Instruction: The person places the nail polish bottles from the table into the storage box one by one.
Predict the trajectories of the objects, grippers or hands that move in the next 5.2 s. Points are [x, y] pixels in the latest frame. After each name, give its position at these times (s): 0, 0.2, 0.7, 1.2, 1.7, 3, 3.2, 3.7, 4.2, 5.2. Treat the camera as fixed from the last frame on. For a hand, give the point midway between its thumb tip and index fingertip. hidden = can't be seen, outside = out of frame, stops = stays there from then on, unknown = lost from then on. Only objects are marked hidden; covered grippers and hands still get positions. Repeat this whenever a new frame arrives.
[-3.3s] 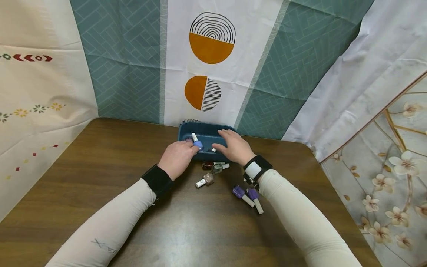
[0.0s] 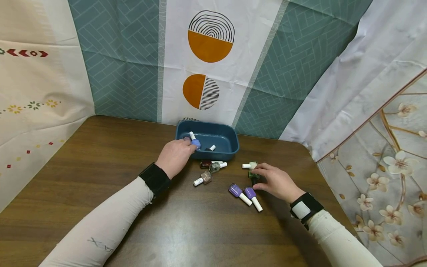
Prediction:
dark green nail polish bottle: [254, 176] [253, 176] [254, 176] [254, 176] [255, 176] [248, 162] [245, 158] [238, 154] [227, 146] [213, 142]
right hand: [250, 181] [250, 182] [250, 181] [250, 180] [251, 179] [243, 164] [240, 161] [233, 157] [221, 148] [205, 143]

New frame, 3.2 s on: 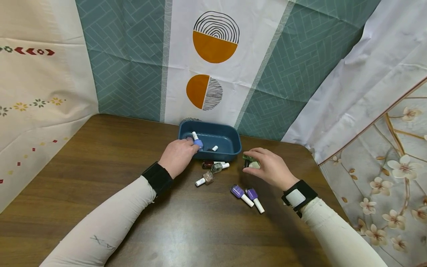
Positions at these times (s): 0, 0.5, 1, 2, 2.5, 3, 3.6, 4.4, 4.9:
dark green nail polish bottle: [248, 159] [241, 155] [230, 147] [216, 142] [213, 143] stops
right hand: [243, 162] [235, 157] [224, 149] [208, 143] [206, 145] [205, 146] [205, 147] [208, 142] [218, 141]

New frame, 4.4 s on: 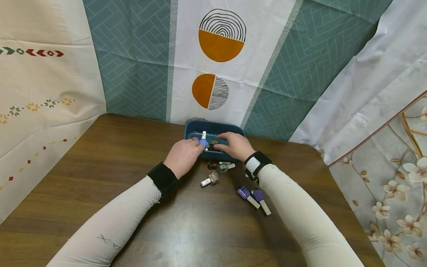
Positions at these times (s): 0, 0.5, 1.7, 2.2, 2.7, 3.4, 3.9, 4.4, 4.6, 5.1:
right hand: [214, 142] [224, 141] [245, 156] [252, 162] [254, 167] stops

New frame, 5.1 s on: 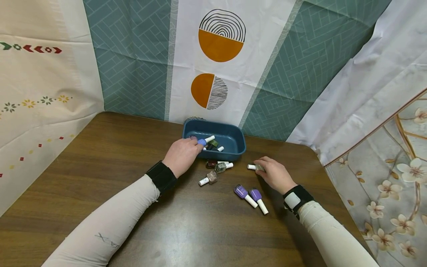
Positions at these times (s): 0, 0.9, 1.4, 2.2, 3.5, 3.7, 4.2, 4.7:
pale green nail polish bottle: [257, 168] [259, 161] [257, 156] [239, 147] [221, 145] [221, 145] [220, 148] [222, 149]
right hand: [253, 168] [256, 162] [254, 157] [236, 147] [217, 146] stops

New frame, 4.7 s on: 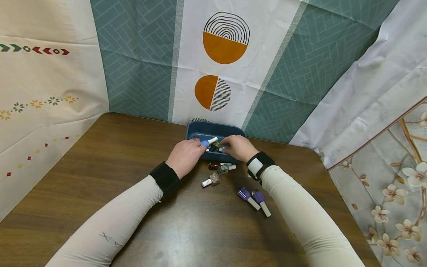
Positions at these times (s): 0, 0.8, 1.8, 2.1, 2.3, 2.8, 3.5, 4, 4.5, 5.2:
right hand: [220, 149] [220, 146] [228, 148] [233, 152] [236, 155] [243, 166] [240, 177] [238, 185] [237, 191] [235, 194]

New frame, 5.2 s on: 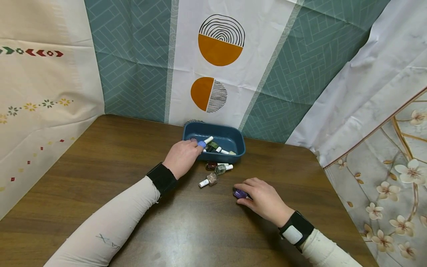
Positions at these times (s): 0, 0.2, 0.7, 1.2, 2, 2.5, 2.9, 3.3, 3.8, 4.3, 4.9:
purple nail polish bottle: [242, 194] [242, 195] [241, 196] [240, 195] [242, 186] [242, 175] [239, 166] [238, 160] [237, 155] [236, 150] [233, 144]
right hand: [234, 195] [233, 196] [232, 196] [231, 195] [233, 187] [234, 175] [232, 166] [230, 160] [229, 155] [228, 149] [224, 144]

